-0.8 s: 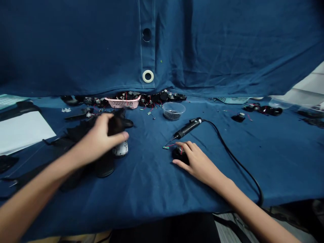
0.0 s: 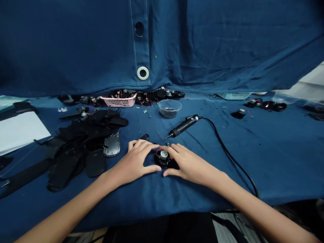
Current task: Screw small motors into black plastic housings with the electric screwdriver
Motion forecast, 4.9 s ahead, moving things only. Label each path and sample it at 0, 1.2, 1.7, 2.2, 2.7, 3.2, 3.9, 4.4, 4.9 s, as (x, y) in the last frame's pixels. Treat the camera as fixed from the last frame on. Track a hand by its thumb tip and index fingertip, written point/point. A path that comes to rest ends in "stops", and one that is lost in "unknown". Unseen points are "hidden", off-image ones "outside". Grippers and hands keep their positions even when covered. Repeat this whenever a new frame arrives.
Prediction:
small silver motor with black mount and red wires: (163, 157) (164, 149) (164, 149) (164, 149) (165, 151) stops
left hand: (160, 168)/(159, 148) (152, 145)/(150, 131) (145, 144)/(150, 132) (157, 142)/(157, 143) (157, 143)/(166, 142) (168, 160)/(165, 143) (166, 161)/(161, 133) (165, 160)/(163, 134) (160, 150)/(157, 131)
right hand: (164, 175)/(160, 149) (172, 153)/(170, 148) (171, 154)/(169, 147) (165, 149)/(165, 146) (166, 153)/(164, 137) (163, 144)/(157, 137) (169, 138)/(161, 142) (165, 140)/(164, 140) (181, 142)/(179, 146)

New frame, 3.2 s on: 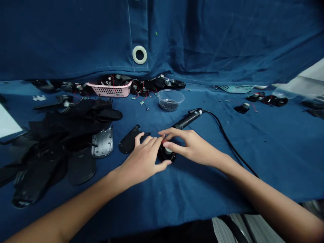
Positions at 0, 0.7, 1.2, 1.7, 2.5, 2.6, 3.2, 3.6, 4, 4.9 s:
black oval plastic housing: (130, 140) (130, 140) (130, 140) (130, 142) (140, 136) (144, 141) (152, 155) stops
left hand: (169, 161)/(166, 141) (168, 161)/(163, 129) (166, 161)/(165, 130) (161, 150)/(157, 127) (146, 138)/(146, 126) (149, 143)/(149, 130) (157, 166)/(157, 155) (154, 166)/(156, 155) (156, 167)/(158, 155) (157, 167)/(159, 155)
right hand: (166, 144)/(158, 134) (173, 136)/(163, 141) (167, 138)/(166, 138) (186, 140)/(183, 145) (179, 143)/(179, 146) (181, 144)/(181, 144) (166, 155)/(167, 149) (165, 156)/(164, 149) stops

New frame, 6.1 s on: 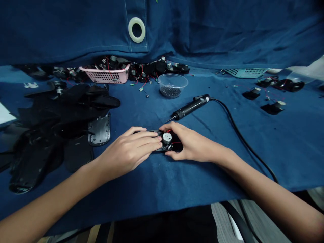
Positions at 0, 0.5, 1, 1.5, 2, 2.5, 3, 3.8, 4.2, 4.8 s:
left hand: (152, 150)/(163, 147) (150, 150)/(163, 146) (144, 150)/(161, 147) (145, 149)/(161, 146) (146, 152)/(163, 148) (145, 152)/(163, 148) (147, 152)/(161, 147) (145, 149)/(158, 146) stops
right hand: (168, 154)/(161, 132) (167, 143)/(163, 134) (166, 144)/(165, 138) (166, 143)/(164, 137) (168, 143)/(165, 137) (168, 144)/(164, 138) (165, 152)/(158, 131) (167, 143)/(168, 134) (178, 122)/(178, 126) (164, 145)/(163, 138)

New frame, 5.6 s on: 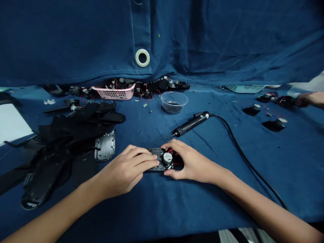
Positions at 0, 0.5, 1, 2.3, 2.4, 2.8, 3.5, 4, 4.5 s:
small silver motor with black mount and red wires: (168, 159) (167, 157) (167, 159) (152, 163) stops
black oval plastic housing: (155, 160) (156, 159) (162, 163) (169, 165) stops
black corded electric screwdriver: (191, 124) (191, 124) (191, 124) (191, 124) (191, 124) (191, 123) (202, 117) (203, 118) (198, 120)
tiny black screw: hidden hidden hidden hidden hidden hidden hidden (159, 126) (167, 132)
left hand: (142, 168)/(158, 164) (143, 167)/(159, 164) (155, 154)/(175, 159) (154, 118)/(147, 123) (160, 104)/(156, 107) (175, 104)/(172, 103) (177, 94)/(179, 94) (157, 127)/(156, 127) (165, 133)/(163, 134)
right hand: (165, 175)/(162, 150) (166, 175)/(162, 149) (165, 175)/(164, 154) (190, 129)/(189, 132) (191, 126)/(190, 131) (184, 119)/(186, 127) (197, 115)/(194, 123) (200, 113)/(194, 124) (194, 116)/(188, 127)

